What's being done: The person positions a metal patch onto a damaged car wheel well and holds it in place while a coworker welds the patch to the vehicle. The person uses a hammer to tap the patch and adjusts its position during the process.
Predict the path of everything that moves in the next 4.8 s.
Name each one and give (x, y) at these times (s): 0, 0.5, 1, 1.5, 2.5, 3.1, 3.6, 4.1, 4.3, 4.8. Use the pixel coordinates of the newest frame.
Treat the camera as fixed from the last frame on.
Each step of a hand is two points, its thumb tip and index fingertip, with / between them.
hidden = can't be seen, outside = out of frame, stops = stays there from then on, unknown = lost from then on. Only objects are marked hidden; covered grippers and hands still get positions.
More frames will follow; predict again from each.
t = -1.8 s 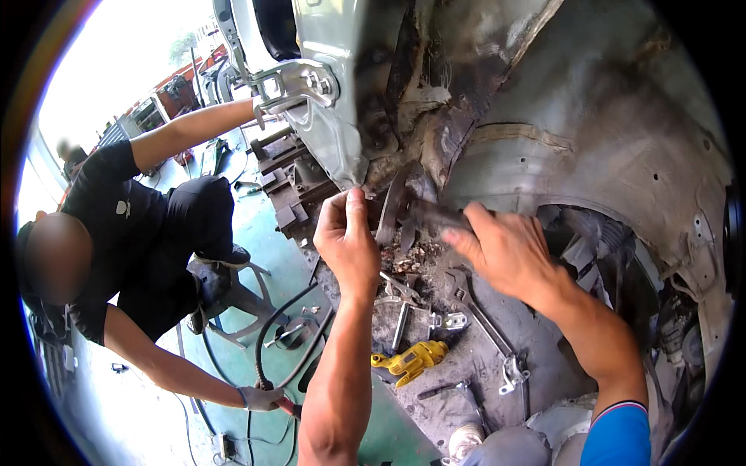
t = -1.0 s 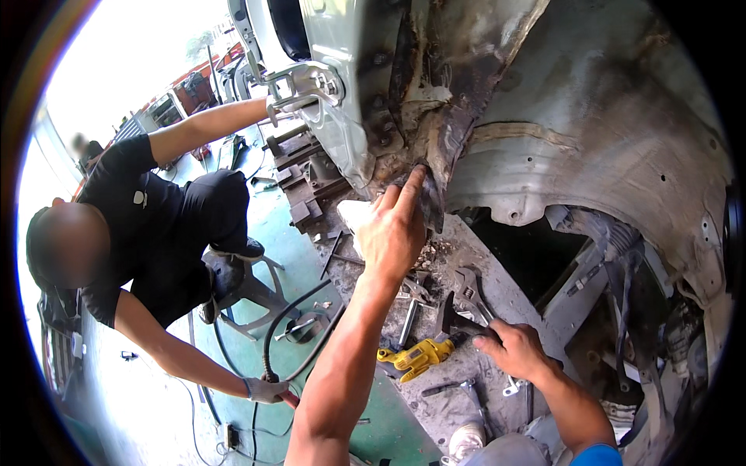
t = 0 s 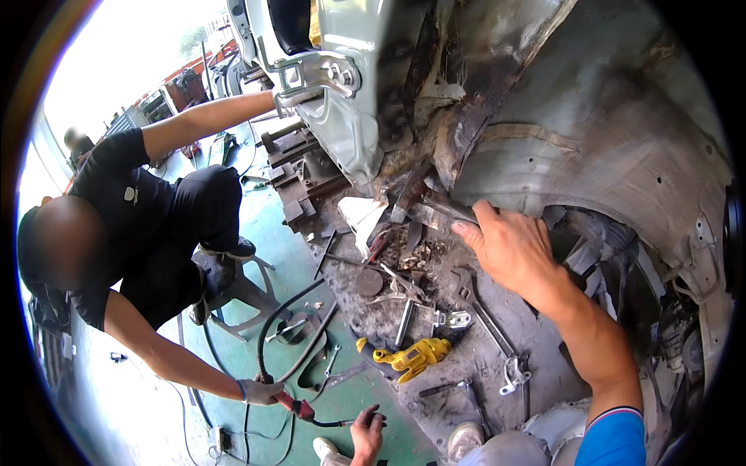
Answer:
body hammer: (437, 203) (429, 263) (448, 391) (447, 402) (475, 383) (478, 367) (485, 384) stops
yellow power drill: (414, 356) (414, 356) (414, 356) (414, 356) (414, 356) (414, 356) (414, 356) (416, 355) (416, 357) (425, 383)
silver door hinge: (452, 320) (452, 320) (452, 320) (452, 320) (452, 320) (452, 320) (452, 320) (448, 319) (448, 320) (471, 344)
left hand: (378, 414)/(377, 406) (379, 415)/(380, 408) (387, 430)/(384, 424) (388, 383)/(383, 377) (397, 327)/(399, 322) (407, 338)/(408, 336) (383, 321)/(376, 314) (423, 373)/(412, 347) (422, 374)/(417, 343) (429, 399)/(429, 371)
right hand: (460, 223)/(486, 220) (450, 287)/(473, 282) (450, 408)/(463, 402) (448, 421)/(462, 418) (475, 398)/(484, 393) (477, 382)/(485, 373) (483, 365)/(487, 353) (455, 323)/(455, 304) (457, 324)/(456, 311) (479, 343)/(479, 336)

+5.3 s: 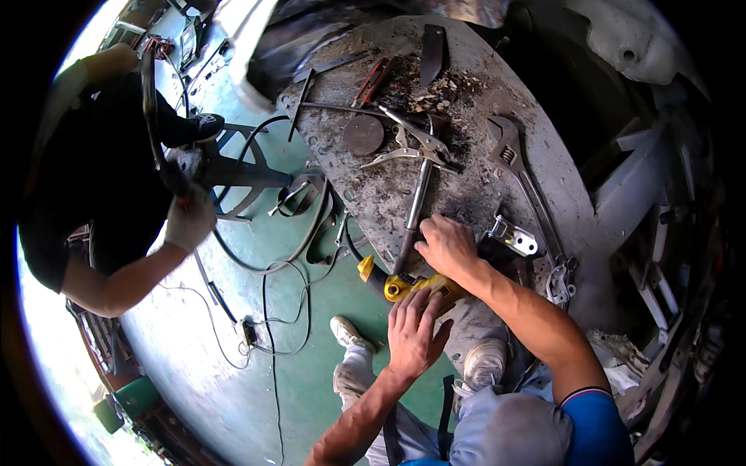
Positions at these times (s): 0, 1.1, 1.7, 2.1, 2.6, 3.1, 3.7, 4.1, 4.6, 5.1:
yellow power drill: (427, 290) (449, 279) stops
small metal patch: hidden (458, 346) (452, 334) (456, 321) outside hidden hidden hidden hidden hidden
left hand: (446, 323)/(439, 292) (442, 353)/(437, 337) (435, 340)/(443, 328) (443, 326)/(448, 313) (365, 350)/(360, 341) (349, 373)/(347, 369) (347, 368)/(345, 367) stops
right hand: (420, 242)/(429, 232) (463, 351)/(478, 350) (464, 348)/(462, 323) (464, 332)/(464, 315) outside outside unknown

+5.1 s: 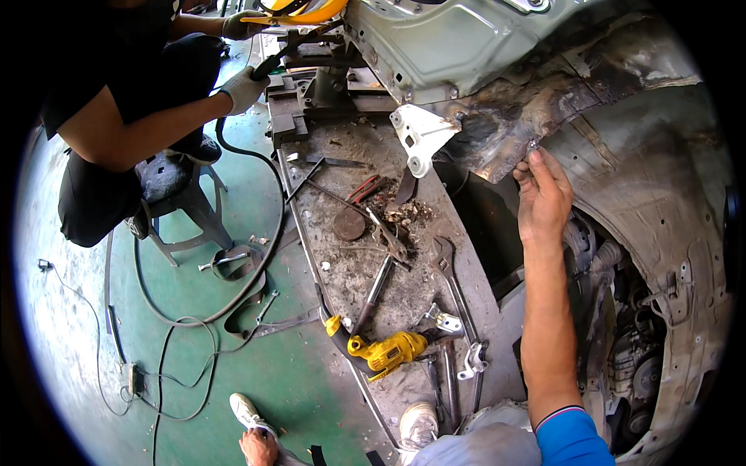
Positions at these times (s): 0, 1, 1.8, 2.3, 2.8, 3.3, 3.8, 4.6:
right hand: (535, 153)/(531, 146) (534, 150)/(531, 143) (532, 168)/(526, 145) (532, 159)/(527, 148) (535, 150)/(529, 145) stops

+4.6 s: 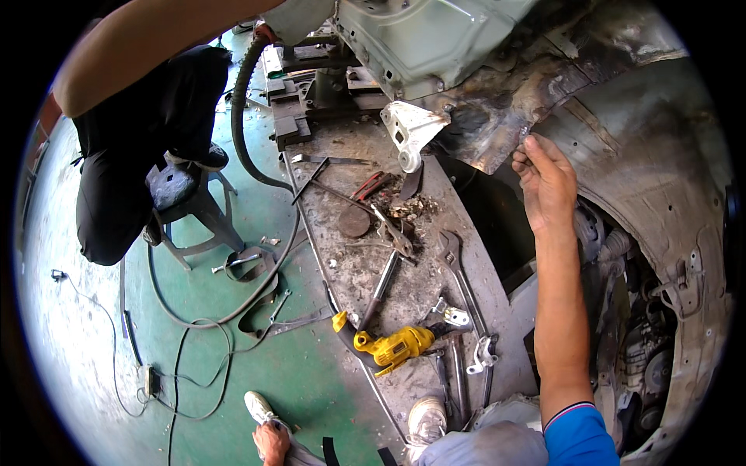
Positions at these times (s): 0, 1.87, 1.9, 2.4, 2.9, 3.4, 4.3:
right hand: (530, 139)/(525, 137) (522, 137)/(521, 131) (523, 138)/(522, 132) (527, 149)/(524, 135) (528, 141)/(527, 133) (529, 141)/(529, 134) (521, 155)/(522, 134)

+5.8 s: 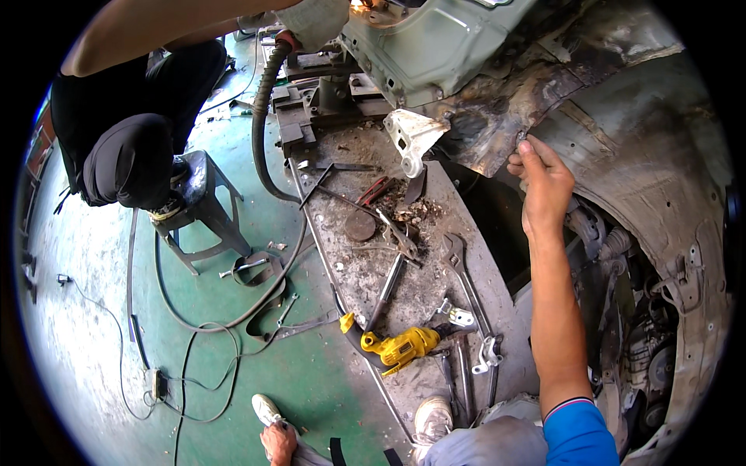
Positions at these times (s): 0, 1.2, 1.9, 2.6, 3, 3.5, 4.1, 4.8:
left hand: (287, 427)/(283, 428) (288, 428)/(284, 429) (288, 426)/(284, 426) (288, 426)/(285, 427) (290, 426)/(286, 426) (296, 443)/(293, 443) outside outside
right hand: (523, 144)/(521, 137) (526, 141)/(523, 136) (526, 141)/(524, 139) (527, 140)/(523, 139) (527, 139)/(523, 143) (521, 140)/(520, 144) (517, 143)/(516, 148) (514, 147)/(514, 151)

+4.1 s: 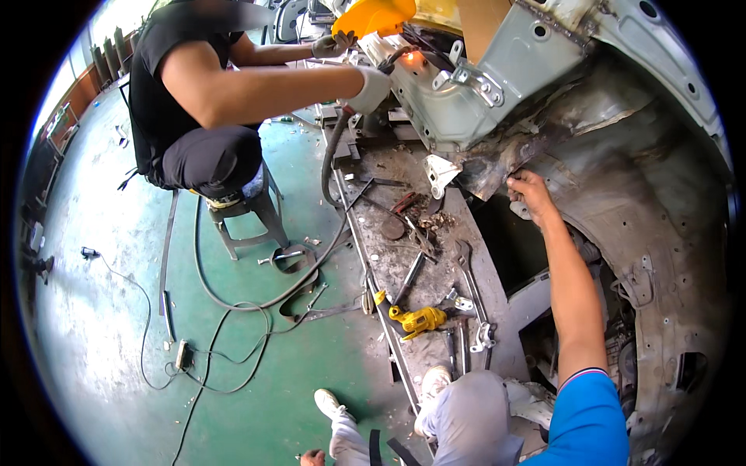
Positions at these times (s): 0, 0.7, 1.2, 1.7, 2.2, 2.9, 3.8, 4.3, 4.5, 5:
left hand: (322, 451)/(322, 453) outside outside outside outside outside outside outside outside (314, 461)/(316, 463)
right hand: (508, 179)/(509, 181) (507, 181)/(508, 183) (507, 181)/(509, 183) (507, 181)/(509, 184) (506, 181)/(507, 184) (509, 172)/(507, 170) (508, 182)/(508, 182) (513, 184)/(511, 186) (510, 220)/(508, 221) (464, 406)/(464, 405)

